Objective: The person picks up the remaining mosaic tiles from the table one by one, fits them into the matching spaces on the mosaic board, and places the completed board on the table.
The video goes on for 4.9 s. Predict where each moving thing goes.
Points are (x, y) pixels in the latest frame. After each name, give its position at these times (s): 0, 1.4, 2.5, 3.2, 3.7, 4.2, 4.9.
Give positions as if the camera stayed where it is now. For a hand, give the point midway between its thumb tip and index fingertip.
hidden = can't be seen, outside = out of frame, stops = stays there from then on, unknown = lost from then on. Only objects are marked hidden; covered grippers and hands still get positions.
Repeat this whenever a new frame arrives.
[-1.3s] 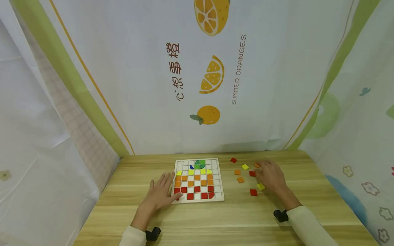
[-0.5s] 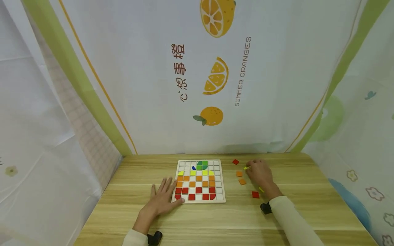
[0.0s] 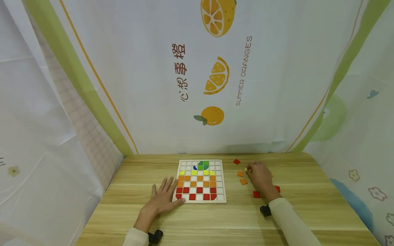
yellow square mosaic tile: (246, 169) (239, 168) (218, 166) (205, 168) (199, 169) (194, 170) (190, 170)
right hand: (244, 172) (237, 172) (215, 170) (204, 173) (197, 173) (192, 174) (186, 173)

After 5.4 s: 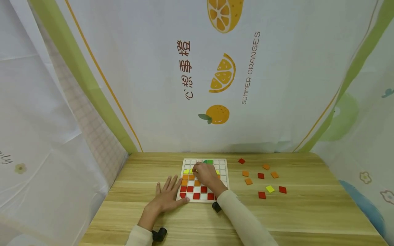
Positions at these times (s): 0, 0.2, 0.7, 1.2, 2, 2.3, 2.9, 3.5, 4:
right hand: (190, 173) (190, 174) (190, 174) (192, 174) (216, 175) (231, 177) (261, 181) (268, 192) (268, 194)

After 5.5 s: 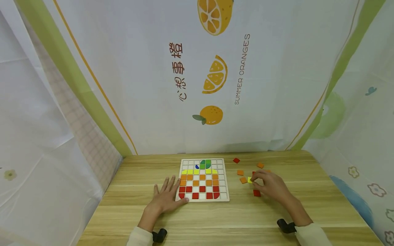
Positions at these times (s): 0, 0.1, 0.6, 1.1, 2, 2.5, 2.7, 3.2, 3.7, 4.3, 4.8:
yellow square mosaic tile: (250, 180) (247, 179) (240, 176) (233, 174) (218, 170) (209, 168) (207, 168) (203, 169) (202, 171) stops
right hand: (250, 184) (248, 184) (240, 180) (233, 178) (216, 173) (208, 172) (206, 172) (202, 172) stops

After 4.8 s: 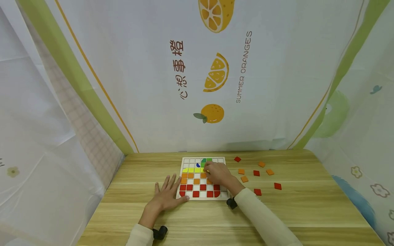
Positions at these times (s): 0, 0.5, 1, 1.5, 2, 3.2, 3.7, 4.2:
right hand: (202, 174) (207, 172) (218, 174) (231, 177) (239, 179) (243, 183) stops

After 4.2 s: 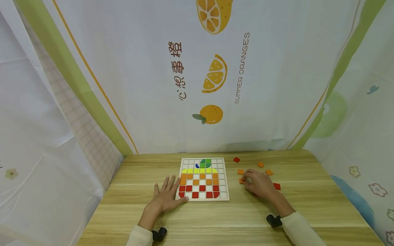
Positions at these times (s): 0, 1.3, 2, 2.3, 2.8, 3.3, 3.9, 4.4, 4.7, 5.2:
orange square mosaic tile: (242, 181) (225, 178) (213, 176) (208, 176) (202, 176) (198, 176) stops
right hand: (241, 184) (224, 181) (212, 181) (207, 180) (200, 180) (197, 179) stops

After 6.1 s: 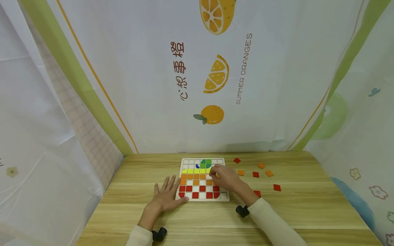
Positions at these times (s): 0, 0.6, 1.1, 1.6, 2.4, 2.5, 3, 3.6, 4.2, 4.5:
right hand: (209, 178) (220, 176) (230, 175) (237, 174) (239, 177) (239, 177) (239, 177) (237, 177) (233, 177) (231, 176)

